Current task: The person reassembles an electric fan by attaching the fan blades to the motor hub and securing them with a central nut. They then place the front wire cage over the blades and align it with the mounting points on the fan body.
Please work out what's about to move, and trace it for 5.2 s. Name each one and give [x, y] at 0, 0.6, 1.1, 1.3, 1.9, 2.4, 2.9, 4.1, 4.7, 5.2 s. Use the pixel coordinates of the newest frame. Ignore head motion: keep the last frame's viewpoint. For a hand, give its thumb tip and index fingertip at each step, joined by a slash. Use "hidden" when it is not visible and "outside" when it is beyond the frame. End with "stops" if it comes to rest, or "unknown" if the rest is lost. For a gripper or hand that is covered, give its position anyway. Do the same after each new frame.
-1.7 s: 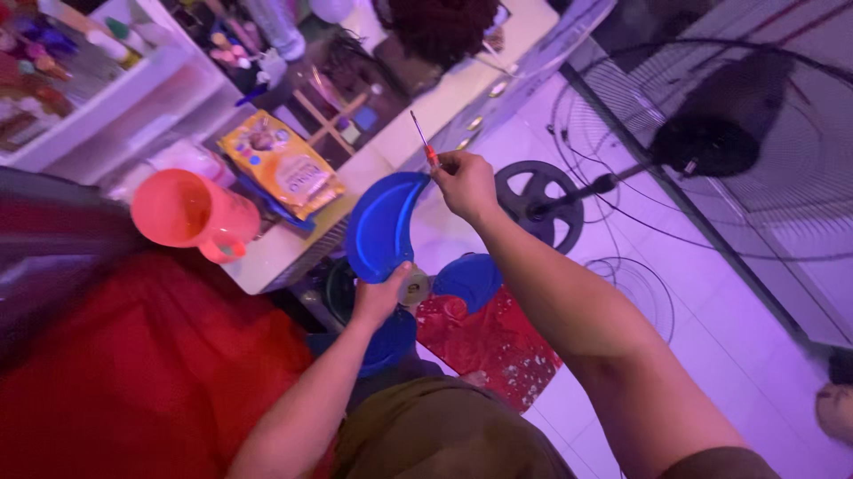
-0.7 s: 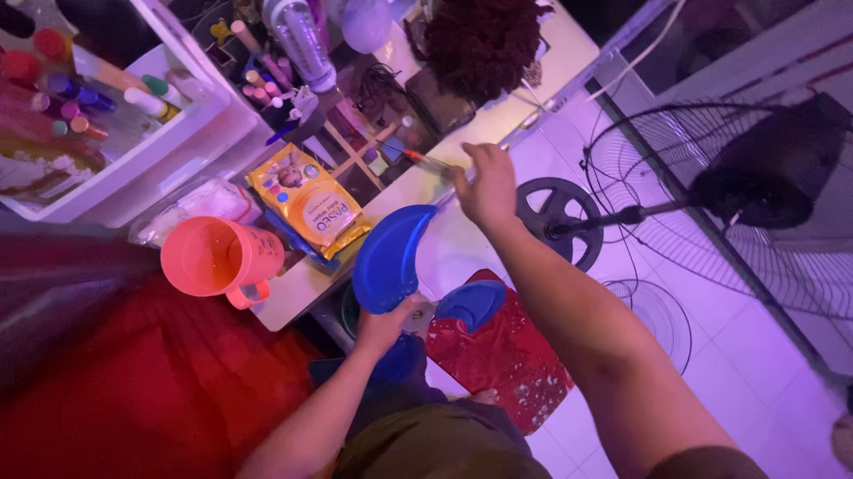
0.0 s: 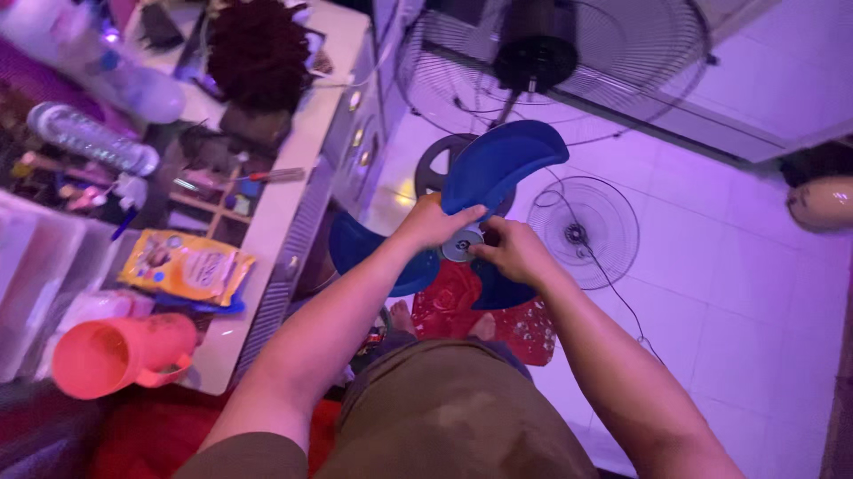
blue three-blade fan propeller: [461, 243] [645, 196] [621, 201] [607, 211] [574, 195] [578, 179] [545, 144] [540, 125] stops
black pedestal fan with rear cage: [536, 48] [536, 48] [536, 48] [536, 48] [536, 48] [536, 48] [536, 48] [564, 44] stops
left hand: [482, 211]/[473, 205] [551, 240]/[530, 217] [498, 166]/[494, 161] [511, 118]/[513, 120] [522, 111]/[523, 115] [459, 126]/[467, 130] [537, 2]/outside outside outside outside
right hand: [474, 251]/[480, 232] [651, 215]/[663, 195] [625, 211]/[630, 194] [612, 219]/[609, 205] [580, 204]/[583, 192] [585, 186]/[585, 174] [555, 155]/[558, 140] [553, 136]/[561, 115] stops

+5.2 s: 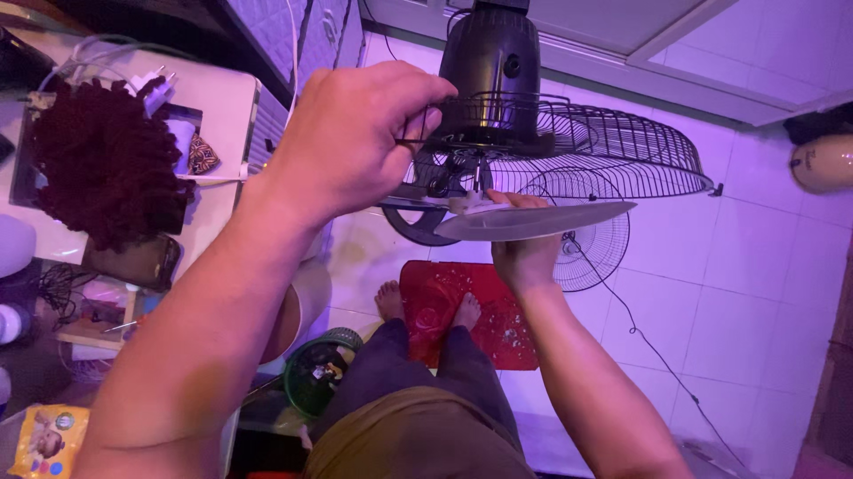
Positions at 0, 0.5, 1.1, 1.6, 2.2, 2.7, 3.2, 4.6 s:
blue three-blade fan propeller: [473, 206] [472, 172] [468, 171] [449, 98] [478, 87] [531, 90] [530, 158] [498, 172]
black pedestal fan with rear cage: [489, 90] [488, 91] [488, 95] [482, 84] [487, 77] [485, 78] [494, 89] [487, 115]
left hand: [425, 120]/[447, 94] [428, 115]/[446, 85] [436, 124]/[450, 98] [428, 139]/[444, 102] [423, 159]/[422, 89] [357, 247]/[342, 231] [528, 24]/outside [527, 70]/outside
right hand: [494, 216]/[495, 194] [488, 217]/[498, 192] [494, 203]/[496, 187] [502, 198]/[503, 181] [501, 204]/[505, 182] [500, 201]/[504, 174] [478, 223]/[510, 213] [493, 227]/[493, 219]

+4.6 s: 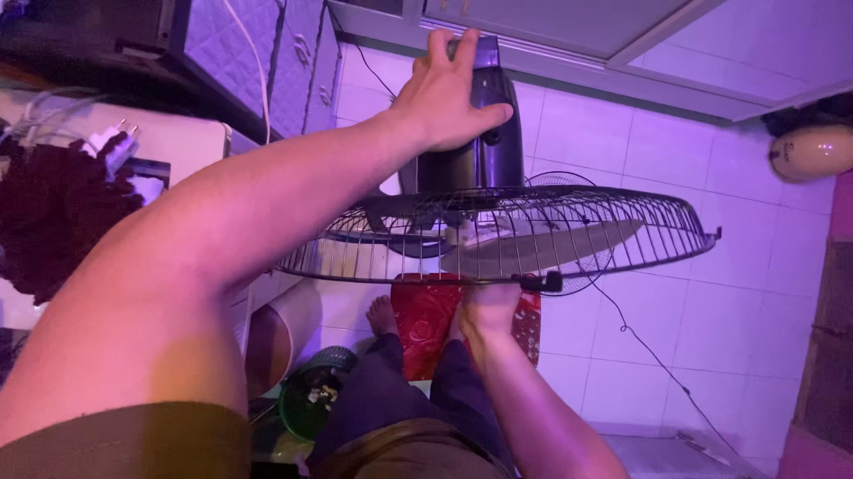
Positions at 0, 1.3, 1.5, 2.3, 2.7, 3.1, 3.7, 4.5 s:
blue three-blade fan propeller: [473, 242] [545, 383] stops
black pedestal fan with rear cage: [469, 146] [435, 142] stops
round plastic blade nut: hidden hidden hidden [557, 235] [557, 235] [557, 251] [652, 291] [501, 259]
left hand: [502, 117]/[464, 28] [433, 339]/[405, 310] [455, 350]/[423, 319] [500, 272]/[500, 234] [491, 260]/[497, 228] [490, 260]/[494, 227] [579, 289]/[586, 264] [410, 221]/[371, 198]
right hand: [481, 260]/[481, 252] [549, 359]/[571, 345] [560, 363]/[581, 346] [534, 282]/[557, 269] [523, 262]/[539, 243] [534, 257]/[538, 248] [603, 295]/[612, 276] [491, 244]/[493, 234]

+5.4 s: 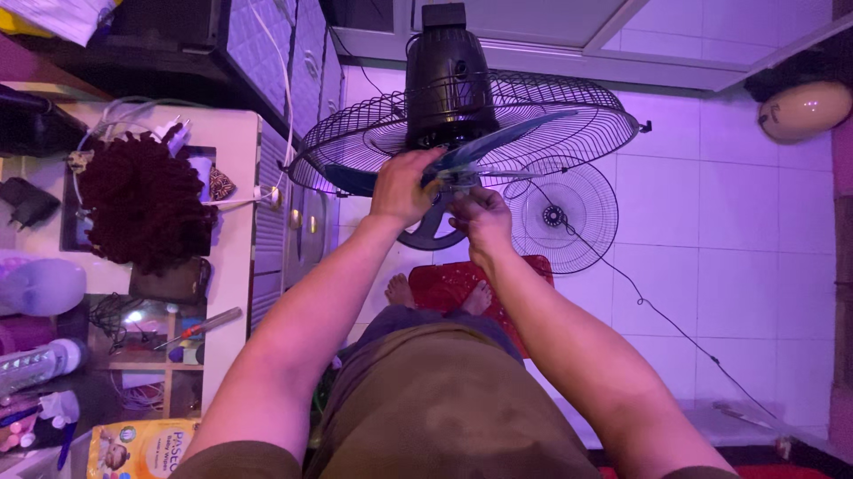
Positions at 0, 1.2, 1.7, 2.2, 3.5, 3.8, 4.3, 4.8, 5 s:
right hand: [460, 195]/[469, 190] [459, 190]/[465, 183] [474, 193]/[465, 185] [454, 187]/[455, 187] [454, 185]/[456, 191] [465, 184]/[451, 192] [442, 186]/[455, 186] [462, 184]/[450, 191] [452, 183]/[451, 191]

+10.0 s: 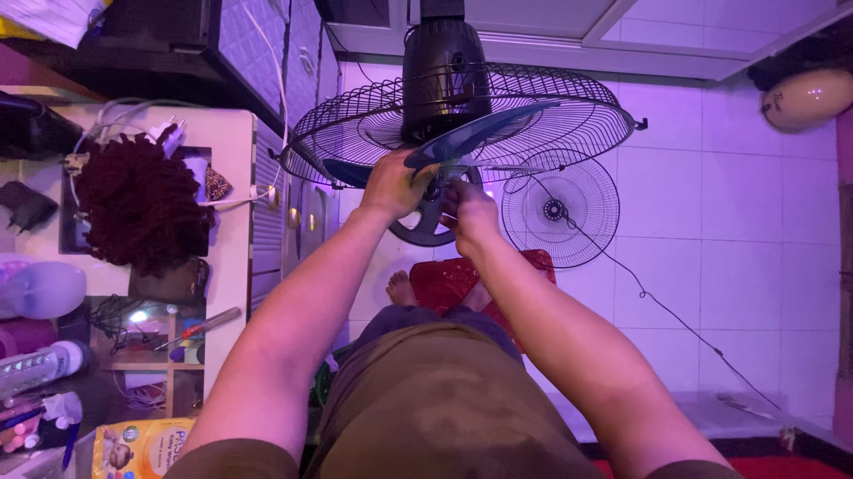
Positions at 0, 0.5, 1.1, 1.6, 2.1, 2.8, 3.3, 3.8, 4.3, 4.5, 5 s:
left hand: [437, 170]/[436, 163] [440, 171]/[436, 168] [440, 171]/[437, 167] [440, 169]/[439, 164] [437, 171]/[433, 164] [440, 172]/[438, 166] [444, 171]/[443, 161] [442, 171]/[444, 154] [448, 168]/[448, 151] [460, 200]/[475, 176] [445, 171]/[438, 144]

